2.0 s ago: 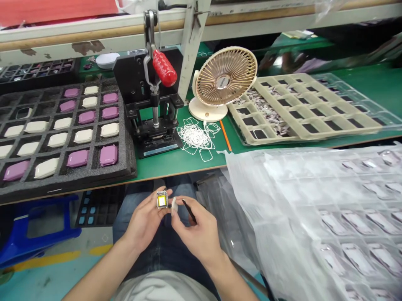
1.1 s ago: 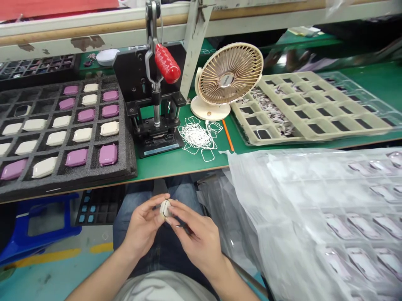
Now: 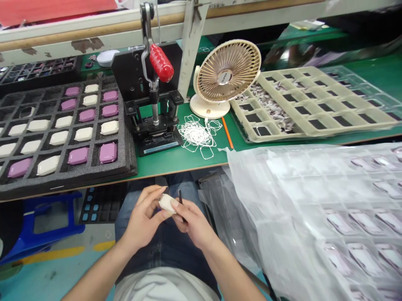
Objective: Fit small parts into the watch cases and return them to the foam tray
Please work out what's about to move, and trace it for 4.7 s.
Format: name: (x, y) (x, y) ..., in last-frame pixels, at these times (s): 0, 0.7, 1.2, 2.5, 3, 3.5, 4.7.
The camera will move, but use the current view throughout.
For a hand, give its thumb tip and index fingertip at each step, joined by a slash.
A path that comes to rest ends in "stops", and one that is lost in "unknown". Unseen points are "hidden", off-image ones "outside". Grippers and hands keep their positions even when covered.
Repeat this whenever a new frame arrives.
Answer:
black tweezers: (181, 201) (171, 86) hidden (154, 138) (136, 23) outside (200, 196)
cream watch case: (167, 203) (174, 156) (160, 166) hidden hidden hidden hidden
white watch back cover: (168, 203) (163, 180) (160, 164) hidden hidden hidden hidden
cream watch case: hidden hidden (154, 130) (142, 125) (83, 117) (46, 111) (46, 111)
red-handled press lever: (161, 63) (155, 69) (160, 65) stops
left hand: (170, 210)/(165, 190) (173, 156)/(179, 156) (157, 168)/(159, 156) unknown
right hand: (171, 200)/(175, 214) (151, 84)/(146, 38) (163, 125)/(158, 122) (129, 135)/(129, 116) (29, 113)/(35, 106) unknown

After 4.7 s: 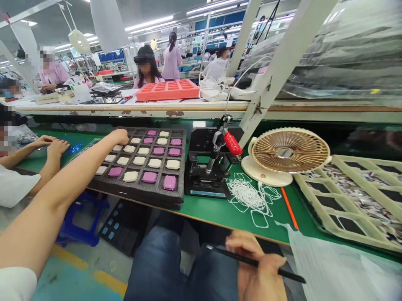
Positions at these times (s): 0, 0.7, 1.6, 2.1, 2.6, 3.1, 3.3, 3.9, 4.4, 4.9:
black tweezers: (254, 263) (238, 264) (222, 288) (219, 290) (224, 284) (276, 221) (280, 217) (280, 297) outside outside
cream watch case: hidden (110, 141) (182, 245) (181, 244) (188, 250) (191, 249) (191, 252) (196, 246) (203, 260) (193, 271)
left hand: (136, 131)/(132, 129) (112, 141)/(114, 136) (193, 248)/(192, 237) (192, 245)/(191, 235) (188, 236)/(195, 237) (196, 242)/(197, 236) (196, 245)/(199, 242) (202, 246)/(203, 234) (212, 264)/(213, 258) (201, 278)/(198, 268)
right hand: (275, 251)/(231, 246) (224, 256)/(217, 249) (200, 268)/(197, 254) (198, 266)/(193, 253) (202, 261)/(201, 253) (259, 204)/(259, 200) (264, 197)/(263, 197) (259, 272)/(244, 262) outside (371, 213)/(389, 213)

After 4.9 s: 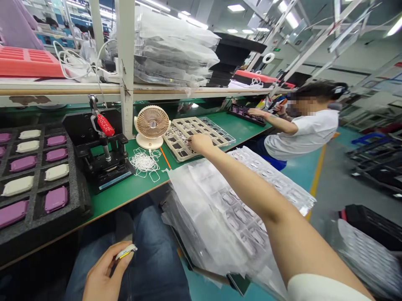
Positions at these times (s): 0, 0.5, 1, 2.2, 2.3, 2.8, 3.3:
black tweezers: (207, 189) (193, 169) (182, 153) (151, 213) (151, 213) (149, 216) (153, 218)
cream watch case: (126, 252) (134, 252) (131, 235) (135, 230) (135, 230) (136, 236) (135, 236)
left hand: (130, 252)/(128, 246) (137, 253)/(136, 246) (132, 239)/(134, 233) (132, 237)/(139, 229) (132, 236)/(139, 228) (134, 237)/(139, 230) (141, 233)/(141, 227)
right hand: (186, 143)/(189, 140) (183, 141)/(186, 137) (169, 162)/(171, 163) (134, 235)/(144, 235) (134, 233)/(145, 234) (134, 227)/(139, 226) (137, 227)/(138, 226)

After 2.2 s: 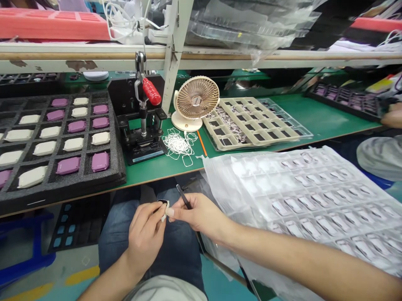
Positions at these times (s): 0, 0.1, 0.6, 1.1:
left hand: (160, 214)/(169, 209) (160, 213)/(169, 208) (163, 215)/(170, 211) (170, 213)/(171, 208)
right hand: (165, 214)/(173, 216) (165, 213)/(174, 216) (165, 206)/(168, 206) (168, 207)/(168, 206)

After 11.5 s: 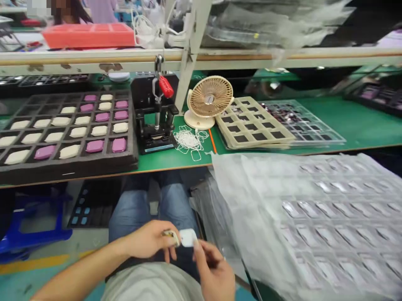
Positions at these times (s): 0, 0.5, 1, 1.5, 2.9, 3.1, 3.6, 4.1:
black tweezers: hidden (180, 212) (180, 208) (180, 212) hidden (184, 167) (200, 70) hidden
cream watch case: (171, 237) (152, 208) (155, 193) (159, 194) (167, 179) (166, 172) (171, 150) (162, 163)
white watch back cover: (188, 238) (162, 206) (163, 193) (161, 193) (167, 178) (166, 172) (171, 149) (162, 161)
red-handled press lever: (166, 87) (166, 87) (166, 87) (166, 87) (166, 87) (166, 87) (177, 40) (158, 46)
left hand: (181, 241)/(182, 245) (154, 206)/(159, 211) (151, 188)/(158, 185) (159, 198)/(157, 188) (162, 190)/(168, 178) (157, 175)/(167, 167) (164, 154)/(172, 149) (156, 170)/(161, 159)
right hand: (193, 242)/(190, 245) (163, 211)/(165, 209) (164, 201)/(165, 194) (164, 203)/(160, 196) (169, 176)/(174, 189) (175, 154)/(174, 168) (181, 69)/(177, 47) (159, 142)/(154, 134)

